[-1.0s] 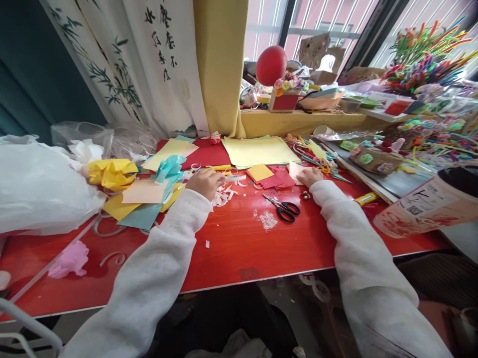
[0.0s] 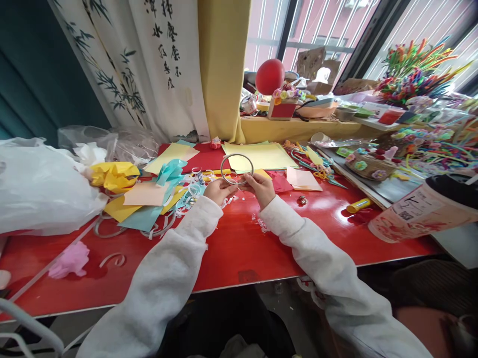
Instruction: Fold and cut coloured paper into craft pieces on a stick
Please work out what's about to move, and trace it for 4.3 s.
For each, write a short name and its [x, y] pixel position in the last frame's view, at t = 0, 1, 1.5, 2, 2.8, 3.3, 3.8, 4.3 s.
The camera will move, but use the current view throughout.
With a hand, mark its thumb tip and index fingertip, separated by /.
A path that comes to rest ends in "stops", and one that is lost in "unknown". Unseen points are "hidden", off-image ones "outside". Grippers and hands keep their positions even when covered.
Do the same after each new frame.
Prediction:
thin white tape roll: [237, 169] [266, 155] [259, 160] [253, 165] [235, 176] [235, 175] [242, 174] [248, 168]
left hand: [239, 184]/[234, 182] [249, 221]/[247, 206] [223, 186]/[231, 181] unknown
right hand: [247, 174]/[243, 177] [276, 160]/[270, 165] [271, 162]/[265, 168] [263, 168]/[260, 174] [240, 193]/[239, 180] [239, 192]/[236, 192] [239, 191]/[238, 190] [249, 187]/[238, 183]

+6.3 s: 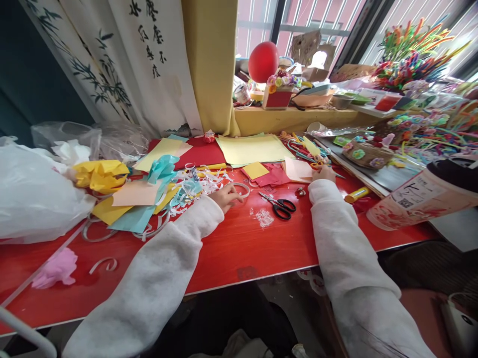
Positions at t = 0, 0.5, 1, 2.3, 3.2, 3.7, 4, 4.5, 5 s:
peach square paper sheet: [300, 170] hidden hidden [249, 171] [241, 170] [248, 181] [242, 189] [241, 195] [241, 197]
left hand: [233, 202]/[244, 199] [245, 205]/[241, 199] [231, 202]/[232, 199] [240, 189]/[239, 169] [234, 178]/[231, 157] [238, 194]/[250, 184] [235, 176]/[235, 172] [239, 183]/[237, 180] [239, 183]/[236, 183]

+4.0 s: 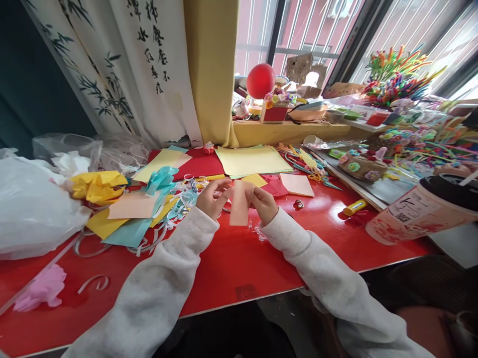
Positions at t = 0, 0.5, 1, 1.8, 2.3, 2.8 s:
left hand: [234, 190]/[234, 185] [238, 197]/[236, 193] [238, 197]/[234, 196] [238, 196]/[235, 196] [243, 204]/[236, 207] unknown
right hand: [247, 191]/[244, 194] [243, 194]/[243, 200] [244, 195]/[240, 201] [246, 193]/[245, 200] [249, 191]/[249, 197] [255, 186]/[252, 192]

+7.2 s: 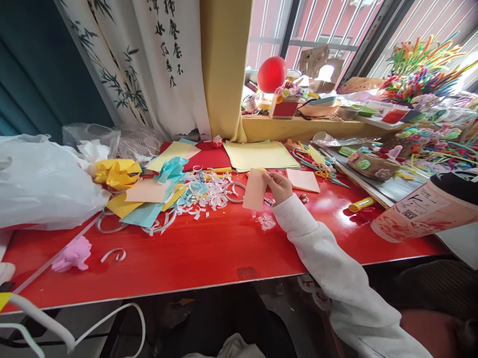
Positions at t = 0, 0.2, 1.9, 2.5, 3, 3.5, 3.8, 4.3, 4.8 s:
peach square paper sheet: [255, 190] [253, 191] [244, 204] [247, 198] [248, 197] [249, 197] [244, 204] [244, 222] [251, 208]
right hand: [264, 174]/[262, 179] [261, 175]/[259, 182] [250, 186]/[248, 189] [256, 181]/[252, 186] [257, 181]/[254, 184] [257, 179]/[256, 183] [249, 185]/[252, 190] [238, 196]/[241, 198] [249, 184]/[251, 188]

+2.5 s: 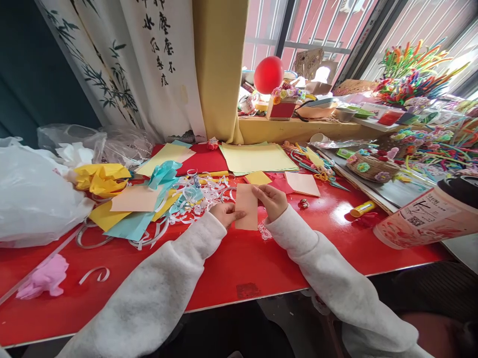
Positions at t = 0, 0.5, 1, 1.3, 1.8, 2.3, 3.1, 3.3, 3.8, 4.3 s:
peach square paper sheet: [246, 207] [247, 206] [248, 205] [243, 213] [244, 233] [250, 216] [250, 208] [270, 189] [238, 229] [254, 201]
left hand: [250, 213]/[242, 215] [250, 216]/[236, 219] [237, 192]/[235, 196] [236, 195]/[231, 199] [242, 211]/[236, 214] [245, 210]/[237, 215] [247, 207]/[238, 211] [242, 204]/[237, 208] [241, 207]/[236, 210] [251, 219]/[242, 223]
right hand: [255, 189]/[251, 193] [257, 188]/[253, 190] [257, 186]/[255, 190] [248, 192]/[251, 198] [237, 204]/[239, 206] [248, 191]/[250, 194] [256, 182]/[257, 185] [276, 172]/[275, 177] [234, 200]/[239, 204] [263, 176]/[263, 181]

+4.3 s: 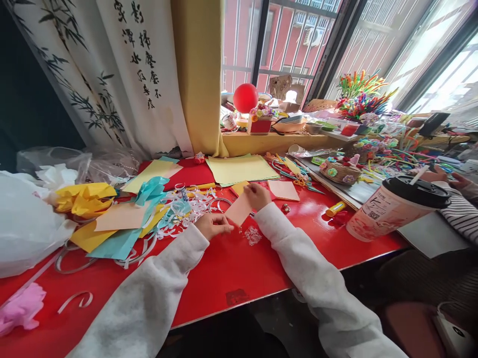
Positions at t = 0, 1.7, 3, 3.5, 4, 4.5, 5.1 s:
peach square paper sheet: [240, 209] [219, 210] [230, 225] [229, 236] [228, 238] stops
left hand: [236, 225]/[227, 230] [208, 206]/[210, 209] [226, 212]/[228, 207] [217, 205]/[220, 211] [228, 224]/[229, 222] [229, 227]/[228, 228] [230, 226]/[222, 230]
right hand: [246, 185]/[246, 190] [229, 203]/[234, 209] [234, 202]/[232, 205] [229, 212]/[228, 212] [227, 215]/[226, 216] stops

